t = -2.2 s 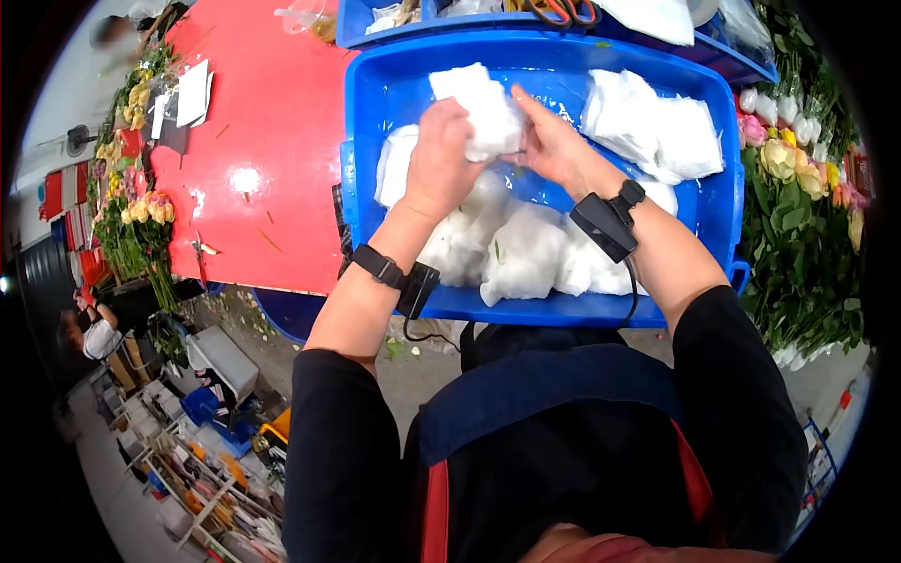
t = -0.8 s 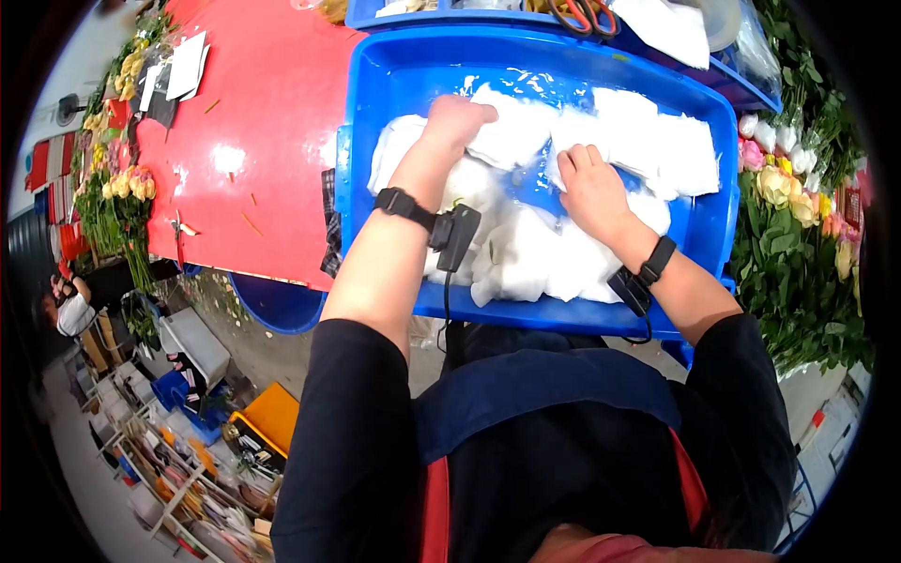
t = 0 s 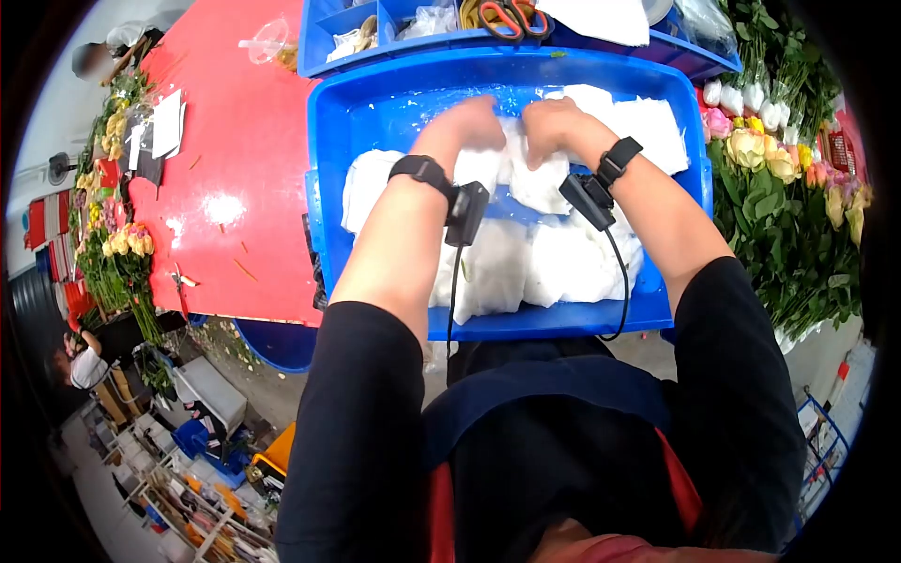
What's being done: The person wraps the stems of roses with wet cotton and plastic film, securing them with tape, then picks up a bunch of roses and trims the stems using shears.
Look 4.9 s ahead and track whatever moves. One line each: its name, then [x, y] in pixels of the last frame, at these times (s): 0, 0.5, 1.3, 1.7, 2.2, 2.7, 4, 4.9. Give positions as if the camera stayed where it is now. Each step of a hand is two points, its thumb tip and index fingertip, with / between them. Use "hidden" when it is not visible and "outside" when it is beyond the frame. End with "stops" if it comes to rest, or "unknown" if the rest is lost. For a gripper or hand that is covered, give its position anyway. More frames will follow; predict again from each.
white cotton pad stack: [480, 159] [442, 106] [382, 122] stops
white cotton pad stack: [538, 172] [495, 113] [468, 109] [455, 110] [438, 111] stops
white cotton pad stack: [588, 107] [588, 107] [576, 103] [528, 103] [511, 131] [472, 150] stops
white cotton pad stack: [650, 134] [650, 134] [650, 134] [650, 134] [650, 134] [630, 114] [538, 124] [545, 114]
left hand: [498, 141]/[489, 117] [435, 136]/[439, 123] [479, 157]/[484, 150] [507, 114]/[492, 96] [534, 165]/[544, 150] [554, 194]/[553, 196] [542, 176]/[522, 168] [509, 209]/[499, 198]
right hand: [542, 167]/[540, 139] [521, 131]/[518, 107] [566, 137]/[568, 119] [567, 116]/[549, 98] [636, 180]/[645, 187] [631, 144]/[653, 119] [545, 149]/[571, 148] [567, 151]/[569, 113]

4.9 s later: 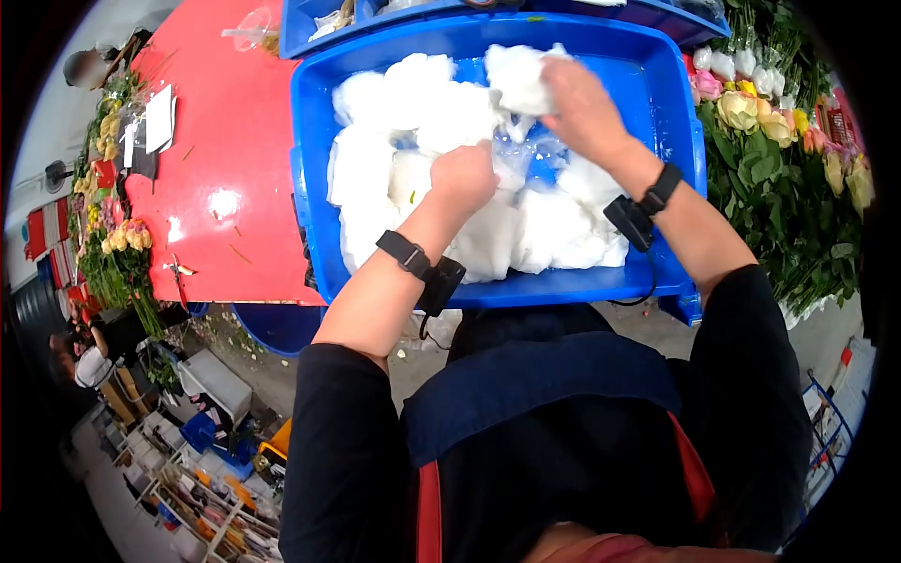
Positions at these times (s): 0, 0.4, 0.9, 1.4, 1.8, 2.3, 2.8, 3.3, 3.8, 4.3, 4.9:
white cotton pad stack: [456, 117] [456, 117] [456, 117] [463, 128] [465, 132] [487, 126] [481, 132] [457, 127] stops
white cotton pad stack: [524, 77] [519, 94] [519, 94] [534, 125] [518, 130] stops
left hand: [493, 174]/[483, 164] [512, 177]/[508, 167] [511, 216]/[511, 184] [450, 170]/[435, 146] [451, 140]/[437, 139] [469, 135]/[459, 118] [461, 161]/[464, 140] [362, 316]/[357, 302] [398, 444]/[392, 437] [446, 483]/[449, 481] [410, 461]/[414, 461]
right hand: [548, 113]/[546, 74] [557, 153]/[558, 138] [594, 107]/[600, 111] [545, 119]/[558, 112] [581, 88]/[590, 106] [607, 74]/[609, 91] [477, 95]/[473, 89] [529, 151]/[545, 144] [478, 297]/[489, 273] [458, 288]/[465, 258] [362, 300]/[380, 285]

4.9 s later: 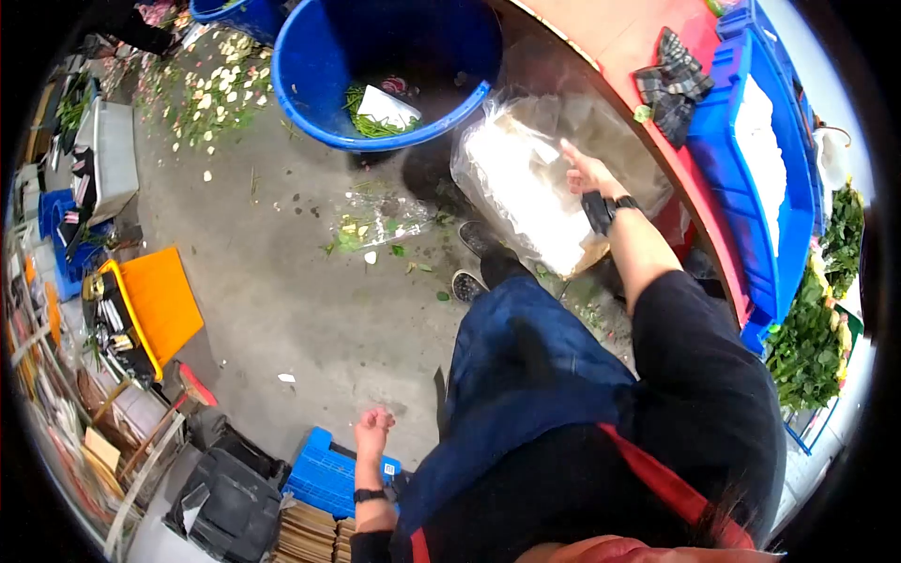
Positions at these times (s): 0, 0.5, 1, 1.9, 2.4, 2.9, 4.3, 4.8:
white cotton pad stack: hidden [573, 152] [583, 298] [788, 202] [776, 179] [788, 189] [789, 176] [779, 172]
white cotton pad stack: hidden hidden hidden [756, 194] [788, 194] [762, 181] [785, 210] [777, 210]
left hand: [385, 411]/[387, 413] [406, 372]/[397, 365] [549, 362]/[550, 306] [822, 204]/[814, 195] [810, 188]/[799, 174] [818, 194]/[809, 187] [797, 202]/[800, 199] [785, 214]/[791, 216]
right hand: [562, 148]/[567, 156] [580, 171]/[578, 165] [638, 378]/[642, 301] [775, 203]/[772, 208] [797, 201]/[799, 195] [779, 196]/[780, 195] [791, 220]/[792, 217] [776, 237]/[771, 241]

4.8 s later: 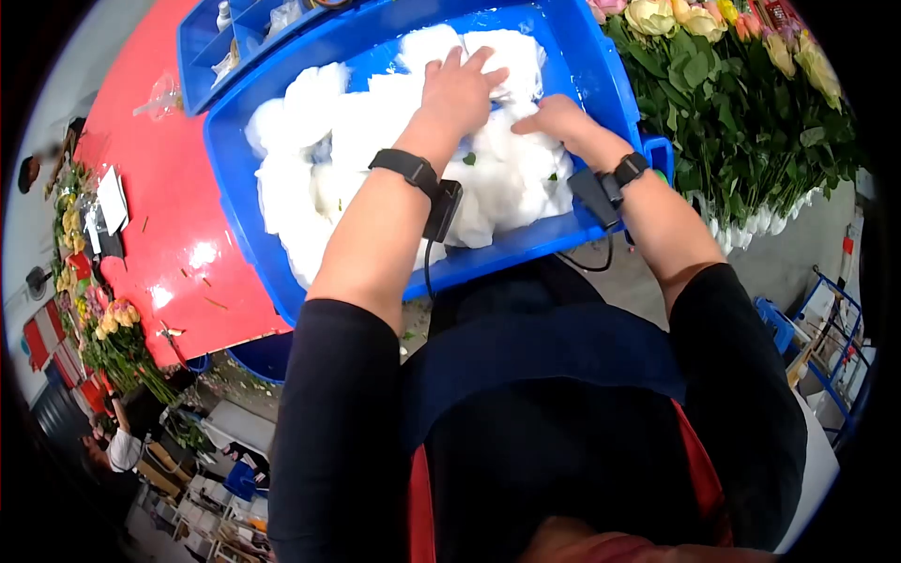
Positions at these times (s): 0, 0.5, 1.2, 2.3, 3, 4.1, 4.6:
left hand: [485, 94]/[503, 67] [465, 214]/[452, 190] [366, 322]/[362, 301] [312, 459]/[311, 454] [189, 429]/[184, 426] [145, 381]/[146, 377] [146, 378]/[147, 373]
right hand: [519, 125]/[535, 116] [512, 231]/[501, 207] [517, 132]/[508, 123] [208, 344]/[204, 336] [182, 393]/[183, 389] [149, 378]/[151, 372] [152, 380]/[148, 371]

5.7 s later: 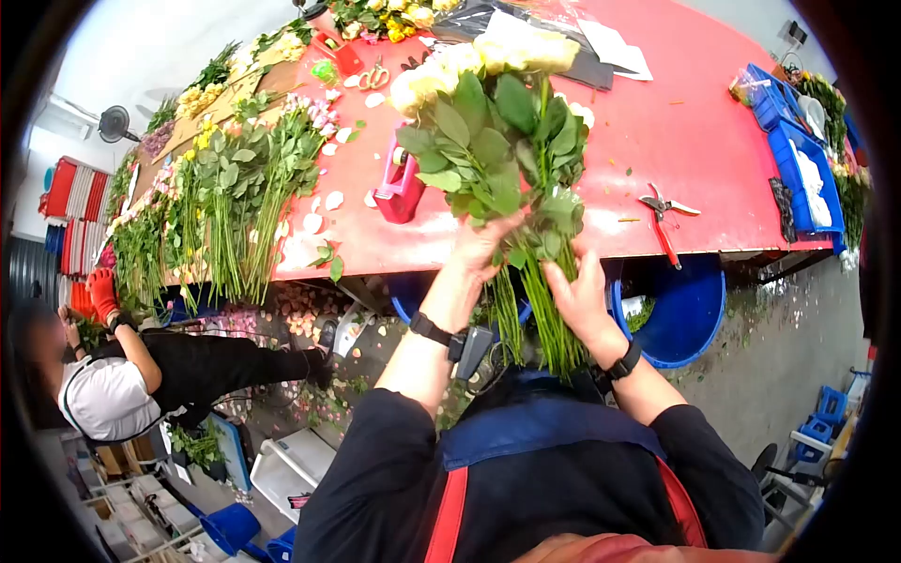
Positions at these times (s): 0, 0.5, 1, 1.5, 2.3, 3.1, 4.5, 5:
bunch of cream and pink roses: [500, 162] [426, 225] [491, 281] [568, 262] [603, 272] [618, 293] [621, 301] [632, 307]
red-handled pruning shears: [660, 210] [660, 210] [660, 217] [713, 315] [712, 328] [710, 328] stops
left hand: [521, 214]/[519, 188] [491, 297]/[500, 253] [522, 273]/[514, 253] [612, 247]/[600, 232] [646, 276]/[638, 255] [650, 290]/[639, 274] [649, 301]/[644, 291] [660, 309]/[653, 301]
right hand: [545, 269]/[572, 245] [526, 347]/[541, 296] [674, 247]/[681, 216] [730, 330]/[716, 321] [720, 335]/[713, 333] [722, 340]/[713, 336] [718, 338]/[706, 315] [718, 344]/[708, 330]

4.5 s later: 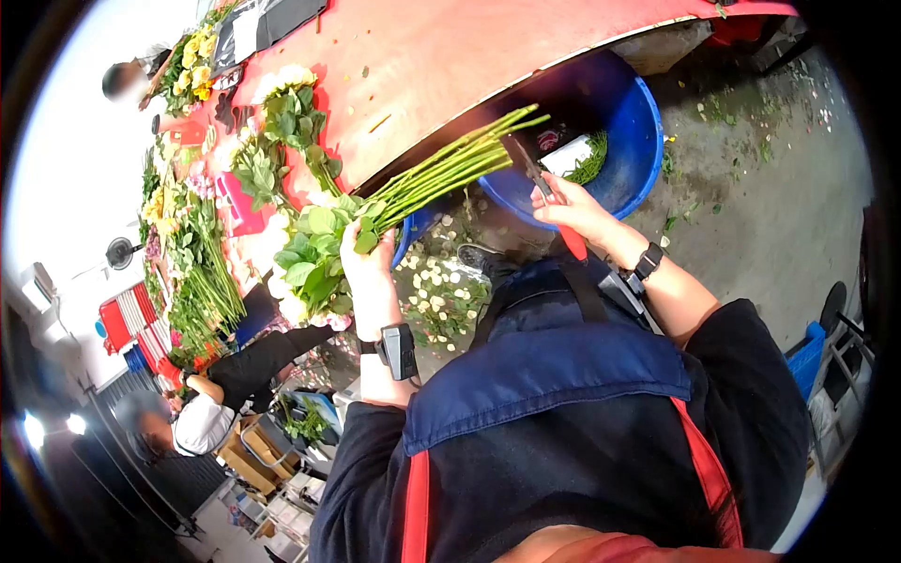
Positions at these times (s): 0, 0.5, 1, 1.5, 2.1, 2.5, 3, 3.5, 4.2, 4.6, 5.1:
bunch of cream and pink roses: [338, 242] [340, 247] [342, 250] [323, 182] outside outside stops
bunch of pale roses: [260, 166] [260, 166] [260, 166] [260, 166] [260, 166] [266, 185] [260, 177] [249, 166] [217, 175] [183, 248] [86, 254]
bunch of pale roses: [297, 121] [297, 121] [297, 121] [297, 121] [297, 121] [297, 121] [301, 128] [285, 129] [252, 142] [201, 217] [93, 234]
red-handled pruning shears: [545, 189] [552, 195] [542, 184] [486, 25] [489, 24] [489, 24] [489, 24] [489, 24] [489, 24] [489, 24] [480, 30]
left hand: [369, 225]/[371, 213] [381, 229]/[377, 222] [387, 230]/[379, 217] [363, 163]/[358, 156] [379, 81]/[384, 80] [289, 201]/[280, 208] [268, 190]/[275, 191] [261, 186]/[270, 175] [269, 218]/[274, 190] [245, 256]/[243, 227] [93, 252]/[91, 238]
right hand: [535, 214]/[531, 177] [549, 219]/[540, 198] [538, 202]/[532, 186] [481, 48]/[477, 14] [595, 3]/outside [449, 56]/[465, 49] [322, 227]/[334, 219] [317, 247]/[317, 217] [330, 285]/[333, 232] [444, 90]/[453, 54] [489, 57]/[496, 26]

